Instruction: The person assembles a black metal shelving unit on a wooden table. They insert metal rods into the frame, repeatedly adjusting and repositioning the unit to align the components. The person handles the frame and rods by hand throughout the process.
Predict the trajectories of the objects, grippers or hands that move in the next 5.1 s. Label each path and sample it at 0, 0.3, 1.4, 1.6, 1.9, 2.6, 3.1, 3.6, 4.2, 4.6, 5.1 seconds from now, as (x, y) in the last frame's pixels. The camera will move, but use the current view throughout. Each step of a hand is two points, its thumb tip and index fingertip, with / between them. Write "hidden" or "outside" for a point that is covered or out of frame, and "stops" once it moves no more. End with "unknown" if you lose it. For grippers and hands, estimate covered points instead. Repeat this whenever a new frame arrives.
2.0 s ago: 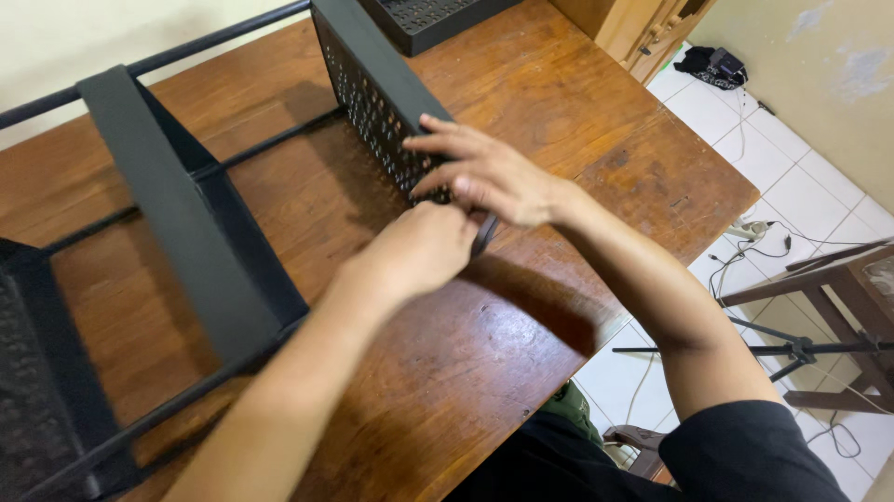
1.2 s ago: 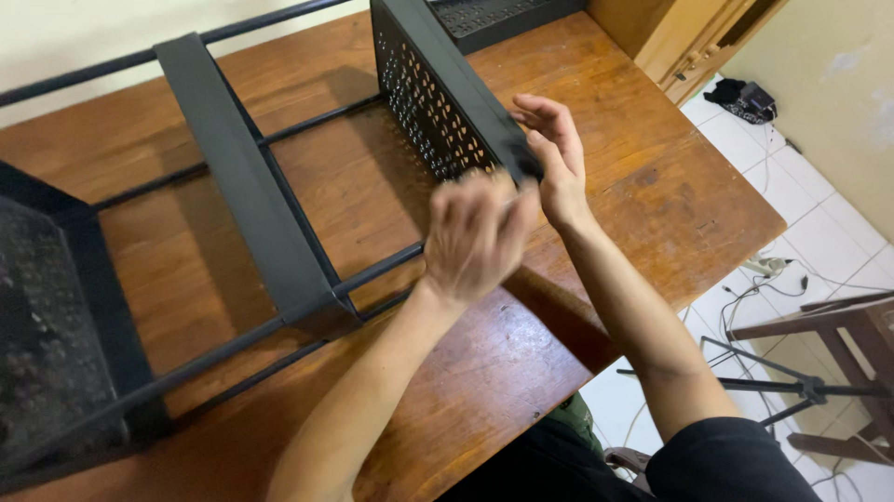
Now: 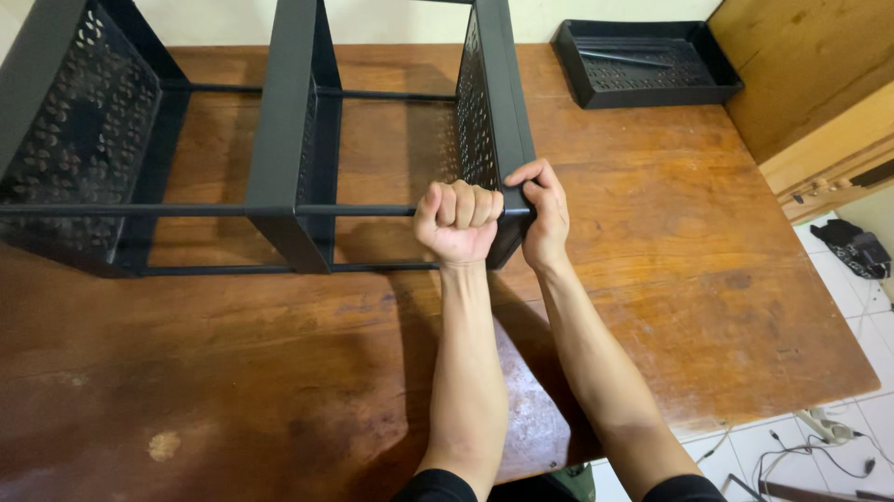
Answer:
black three-tier shelving unit: (291, 146) (285, 140) (328, 148) (339, 151) (348, 153) (358, 158) (362, 143) stops
left hand: (429, 185)/(443, 223) (414, 172)/(436, 217) (534, 193)/(516, 195) (549, 199)/(532, 185) (553, 203)/(543, 197) (604, 178)/(588, 206) (609, 183)/(592, 203) (610, 189)/(593, 191) (617, 189)/(597, 200) (613, 192)/(602, 195) (616, 194)/(592, 198)
right hand: (532, 188)/(518, 185) (524, 187)/(510, 187) (574, 164)/(575, 147) (584, 159)/(587, 142) (591, 187)/(604, 176) (616, 185)/(613, 169) (627, 131)/(602, 155) (632, 136)/(609, 159) (636, 144)/(623, 156) (638, 145)/(624, 156) (604, 198)/(640, 178)

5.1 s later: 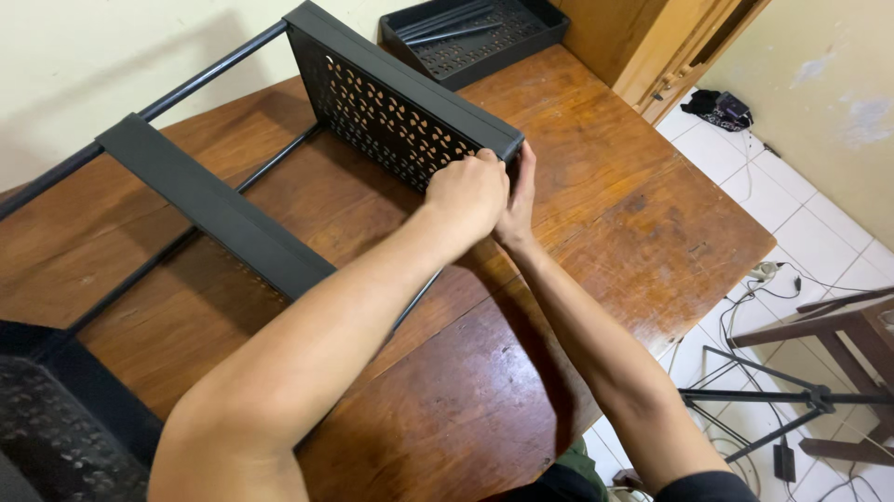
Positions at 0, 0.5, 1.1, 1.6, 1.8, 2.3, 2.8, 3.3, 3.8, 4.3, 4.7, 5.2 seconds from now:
black three-tier shelving unit: (223, 218) (220, 217) (210, 229) (193, 258) (189, 259) (177, 257) (172, 260) (169, 255) (168, 250) (169, 249) (166, 257) (178, 257)
left hand: (499, 165)/(480, 175) (504, 175)/(488, 177) (485, 189)/(464, 197) (437, 219)/(435, 226) (438, 237)/(433, 229) (409, 207)/(419, 236) (399, 234)/(402, 238) (398, 216)/(401, 233) (396, 213)/(401, 234) (404, 230)/(406, 231) (396, 276)/(381, 282) (303, 260)/(365, 279)
right hand: (490, 172)/(514, 140) (487, 159)/(507, 150) (474, 183)/(493, 173) (438, 253)/(461, 198) (445, 252)/(450, 207) (456, 244)/(446, 213) (448, 214)/(408, 210) (449, 220)/(406, 188) stops

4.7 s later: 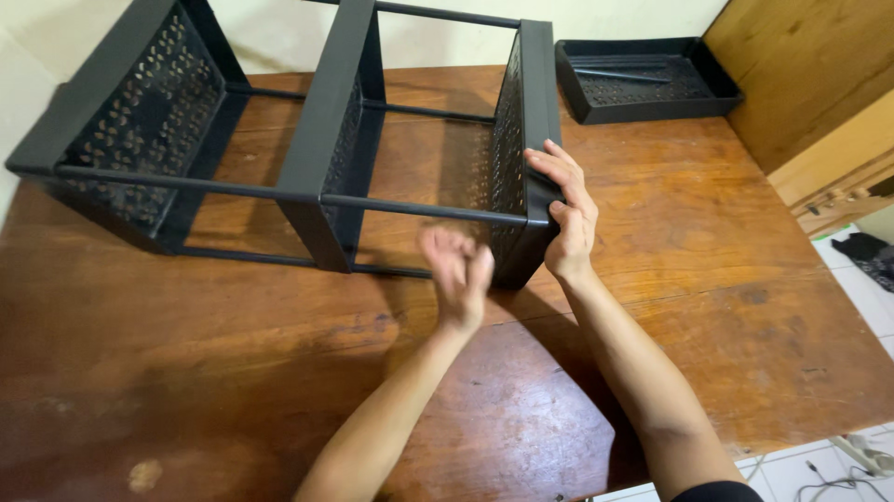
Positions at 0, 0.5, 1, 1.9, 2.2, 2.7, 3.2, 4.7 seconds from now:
black three-tier shelving unit: (327, 144) (336, 145) (334, 143) (341, 142) (337, 142) (341, 135) (337, 136) (358, 152)
left hand: (491, 243)/(475, 245) (425, 189)/(465, 232) (458, 182)/(467, 222) (480, 201)/(460, 198) (524, 225)/(508, 216) (523, 226)/(514, 208) (523, 223)/(496, 233) (527, 291)/(508, 273)
right hand: (556, 212)/(533, 164) (561, 211)/(537, 165) (564, 212)/(540, 165) (563, 209)/(538, 165) (560, 208)/(535, 165) (560, 209)/(536, 166) (560, 208)/(536, 168) (542, 299)/(525, 256)

